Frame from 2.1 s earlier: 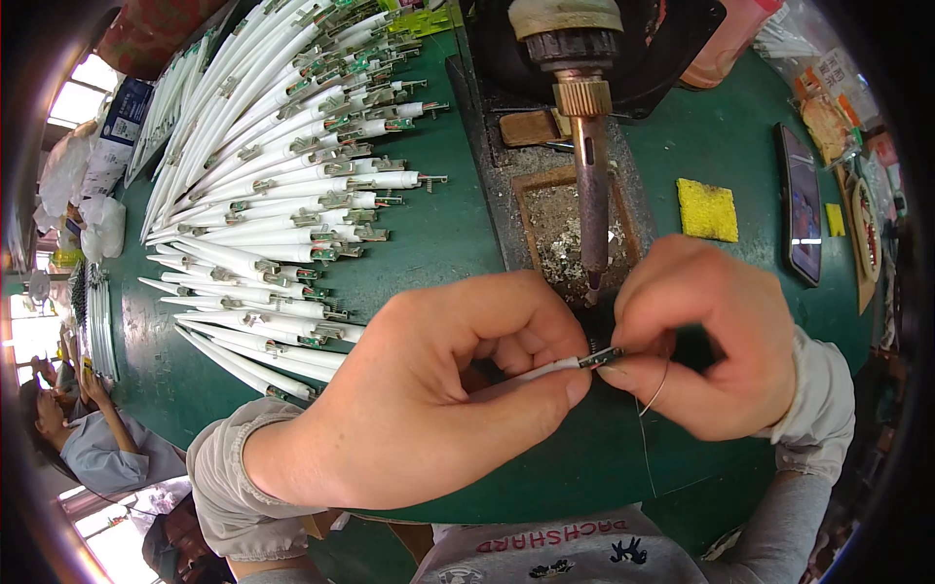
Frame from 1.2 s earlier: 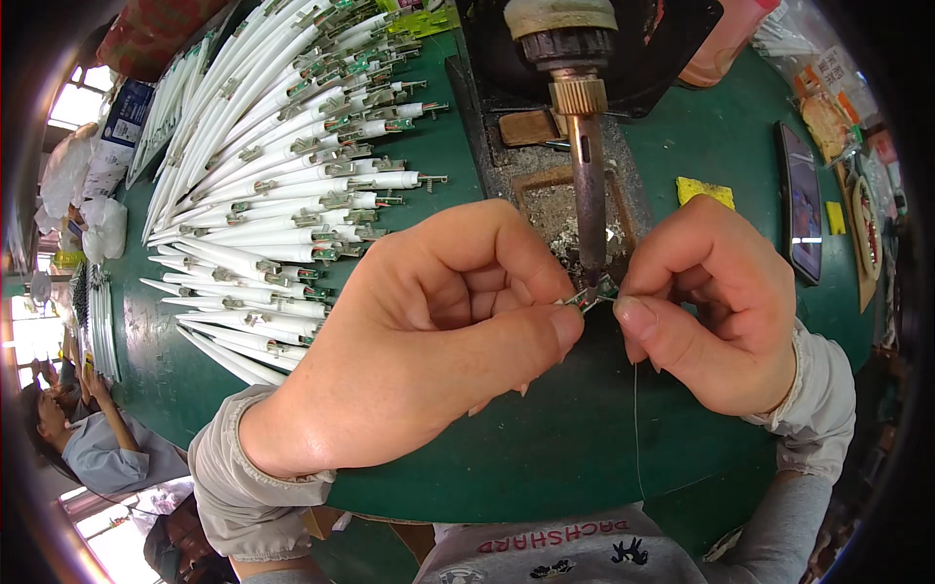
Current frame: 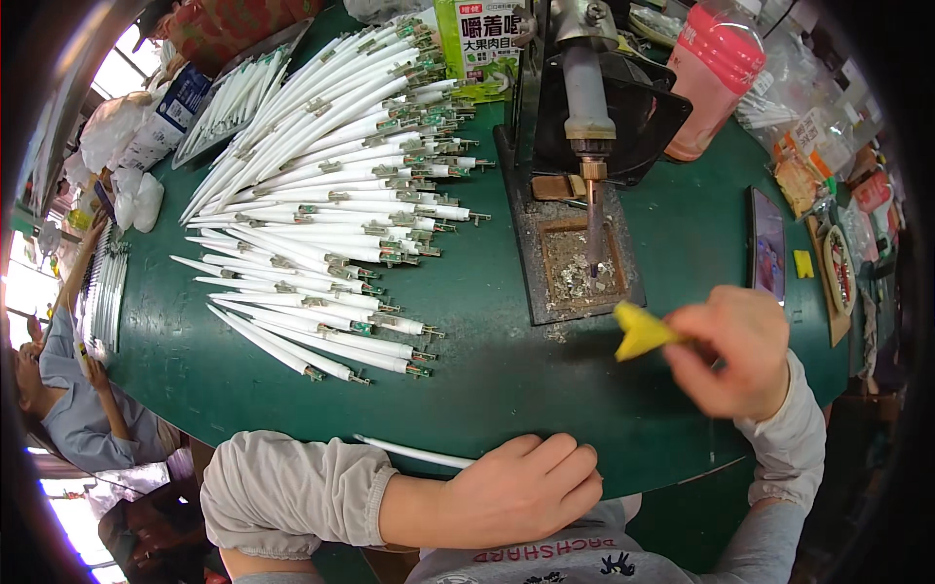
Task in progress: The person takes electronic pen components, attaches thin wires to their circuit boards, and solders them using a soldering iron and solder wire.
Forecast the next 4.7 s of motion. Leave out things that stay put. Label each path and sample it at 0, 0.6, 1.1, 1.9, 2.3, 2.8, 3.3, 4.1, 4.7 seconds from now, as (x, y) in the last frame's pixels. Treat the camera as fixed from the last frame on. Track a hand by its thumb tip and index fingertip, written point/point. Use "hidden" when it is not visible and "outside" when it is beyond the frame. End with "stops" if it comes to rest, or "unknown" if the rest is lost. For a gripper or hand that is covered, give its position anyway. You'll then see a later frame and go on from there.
white pen with circuit board: (465, 463) (504, 469) stops
white pen with circuit board: (264, 343) (264, 343) (252, 343) (339, 397) (466, 416) (496, 414) (507, 408) (512, 394) (514, 336)
yellow sponge: (641, 331) (600, 263) (652, 265) (683, 242) stops
thin solder wire: (711, 435) (711, 435) (679, 432) (621, 423) (628, 436) (599, 439) (618, 449) (622, 430) (625, 391)
left hand: (567, 493)/(579, 480) (511, 483)/(538, 459) (288, 378)/(295, 358) (374, 392)/(382, 363) (532, 425)/(540, 389) (558, 416)/(561, 381) (561, 405)/(560, 375) (559, 390)/(558, 372) (573, 315)/(561, 305)
right hand: (676, 334)/(682, 318) (636, 294)/(646, 282) (678, 284)/(687, 274) (607, 409)/(603, 403) (631, 407)/(637, 382) (623, 395)/(618, 363) (616, 389)/(614, 374) (624, 375)/(629, 354) (619, 320)/(636, 305)

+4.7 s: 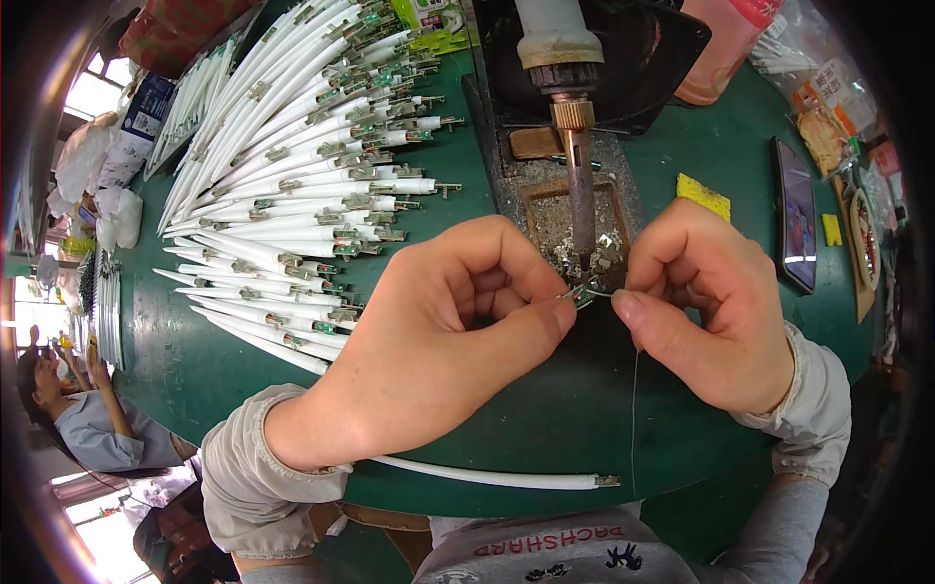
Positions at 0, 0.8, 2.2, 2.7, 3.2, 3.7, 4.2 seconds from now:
white pen with circuit board: (489, 339) (490, 342) (484, 326) (448, 425) (478, 439) stops
white pen with circuit board: hidden hidden hidden hidden (263, 107) (281, 109) (454, 402)
thin solder wire: (636, 380) (631, 377) (627, 368) (645, 394) (638, 397) (640, 409) (595, 446)
left hand: (561, 313)/(545, 299) (557, 315)/(540, 299) (544, 315)/(532, 285) (571, 462)/(572, 444) (264, 131)/(251, 116) (290, 122)/(271, 115) (446, 411)/(447, 387)
right hand: (623, 315)/(645, 294) (617, 320)/(626, 271) (631, 280)/(644, 257) (633, 294)/(646, 286) (614, 309)/(629, 298) (614, 340)/(637, 321) (611, 396)/(605, 356)

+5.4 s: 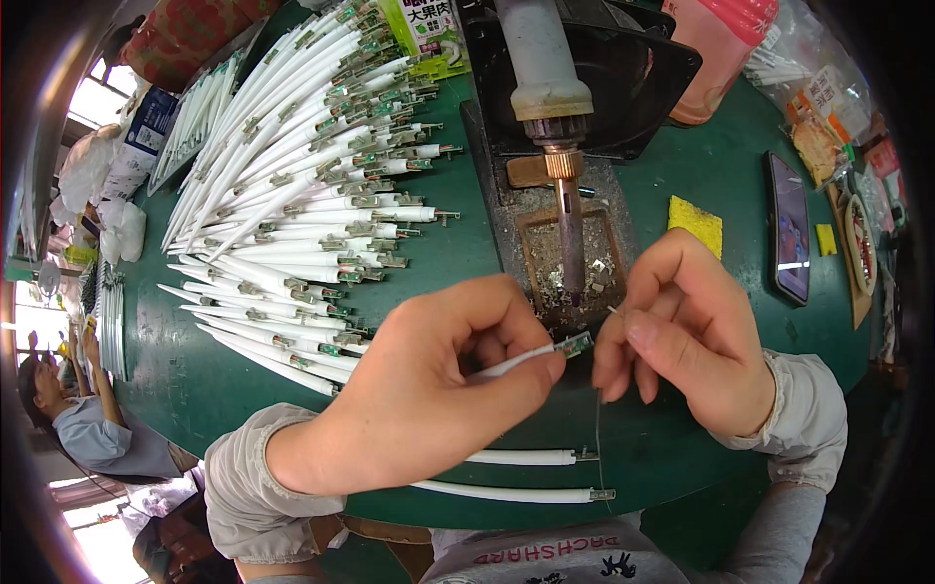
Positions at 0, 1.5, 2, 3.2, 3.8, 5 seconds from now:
white pen with circuit board: (485, 375) (493, 365) (495, 352) (458, 439) stops
white pen with circuit board: hidden hidden hidden (274, 114) (417, 350) (485, 363)
thin solder wire: (598, 416) (603, 404) (601, 402) (629, 417) (630, 440) (613, 419)
left hand: (539, 376)/(530, 363) (534, 361)/(526, 346) (539, 343)/(525, 330) (282, 135)/(273, 119) (447, 328)/(461, 301) (533, 355)/(527, 336)
right hand: (631, 331)/(636, 307) (598, 348)/(605, 302) (612, 329)/(625, 301) (616, 324)/(633, 318) (604, 387)/(619, 352) (617, 351)/(636, 328)

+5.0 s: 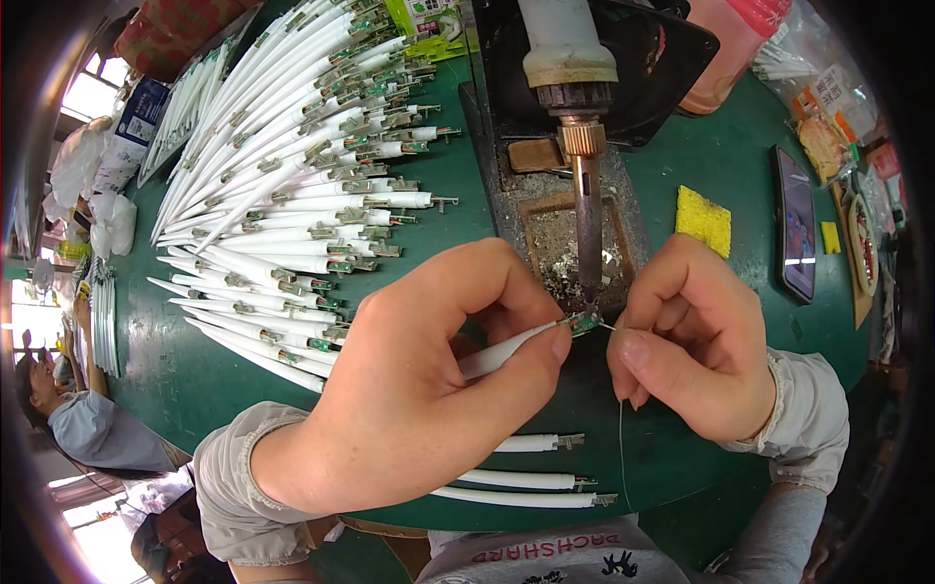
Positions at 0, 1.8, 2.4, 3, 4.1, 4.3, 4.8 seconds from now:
white pen with circuit board: (485, 361) (481, 358) (481, 350) (479, 355) (454, 421) stops
white pen with circuit board: hidden hidden hidden hidden (239, 117) (228, 132) (394, 383)
thin solder wire: (621, 420) (608, 405) (605, 403) (630, 402) hidden hidden (618, 446)
left hand: (537, 352)/(530, 331) (533, 351)/(525, 326) (530, 339)/(532, 311) (524, 347)/(522, 319) (232, 154)/(237, 144) (223, 171)/(228, 154) (424, 393)/(449, 341)
right hand: (627, 349)/(646, 324) (615, 351)/(620, 274) (622, 324)/(632, 303) (638, 301)/(643, 296) (646, 296)/(636, 294) (632, 285)/(637, 280) (611, 377)/(632, 358)

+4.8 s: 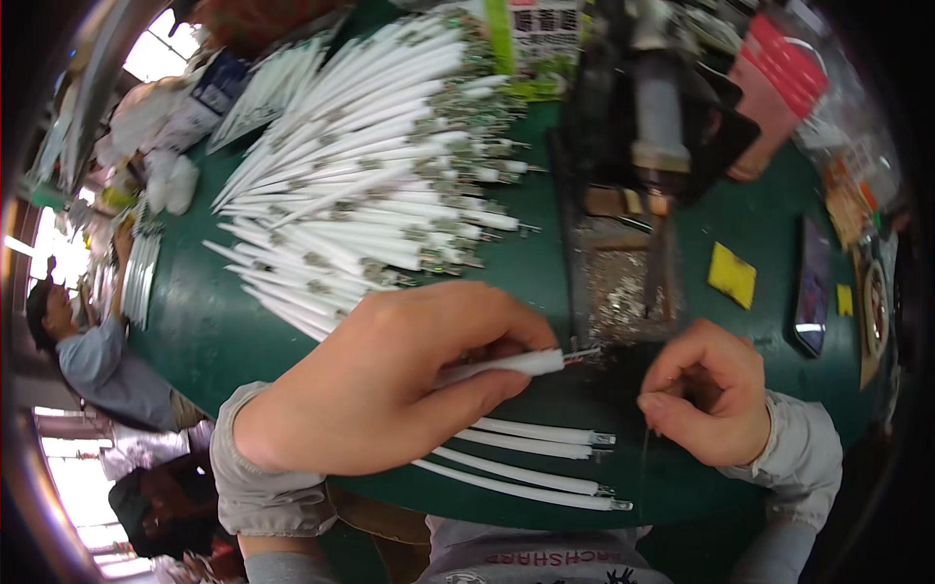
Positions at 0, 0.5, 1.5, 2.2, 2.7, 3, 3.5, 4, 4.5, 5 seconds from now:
white pen with circuit board: (482, 371) (505, 397) (549, 398) (560, 377) (568, 355) (575, 353) (569, 355) (561, 360) (557, 372) (559, 355)
thin solder wire: (646, 453) (638, 458) (658, 449) (647, 417) (668, 414) (663, 410) (665, 407) (662, 410) (667, 433) (663, 408)
left hand: (506, 382)/(534, 342) (540, 411)/(553, 379) (594, 411)/(597, 389) (618, 369)/(602, 369) (619, 342)/(601, 345) (624, 335)/(605, 340) (611, 343)/(596, 344) (605, 363)/(596, 352) (595, 382)/(593, 364) (606, 360)/(597, 351)
right hand: (648, 394)/(666, 380) (635, 411)/(650, 398) (644, 397)/(649, 383) (663, 377)/(682, 357) (667, 363)/(682, 346) (658, 361)/(678, 341) (653, 361)/(663, 322) (644, 377)/(655, 335) (640, 373)/(650, 361) (662, 368)/(670, 348)

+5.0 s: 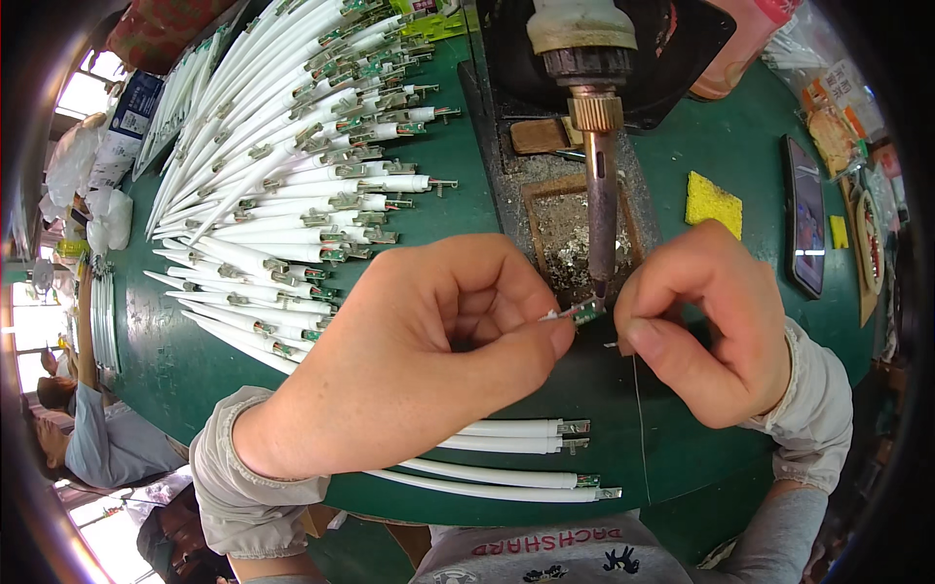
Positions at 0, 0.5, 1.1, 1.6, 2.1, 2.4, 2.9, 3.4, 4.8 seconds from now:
white pen with circuit board: (489, 343) (488, 337) (492, 340) (438, 406) (426, 398) stops
white pen with circuit board: (250, 184) (250, 184) (250, 184) (250, 184) (250, 184) (220, 201) (492, 422) (485, 410) (501, 361)
thin solder wire: (638, 397) (636, 388) (629, 387) (656, 395) (649, 396) (645, 414) (607, 450) (607, 436) (630, 413)
left hand: (553, 342)/(540, 331) (567, 324)/(542, 306) (564, 319)/(546, 308) (552, 415)/(549, 398) (369, 218)/(357, 172) (307, 190)/(299, 170) (544, 419)/(541, 388) (545, 418)/(547, 380) (554, 358)/(539, 333)
right hand: (632, 342)/(640, 316) (633, 316)/(645, 295) (639, 310)/(651, 285) (652, 278)/(659, 277) (637, 289)/(647, 285) (624, 320)/(645, 308) (623, 409)/(615, 363) (612, 405)/(614, 354) (648, 353)/(667, 317)

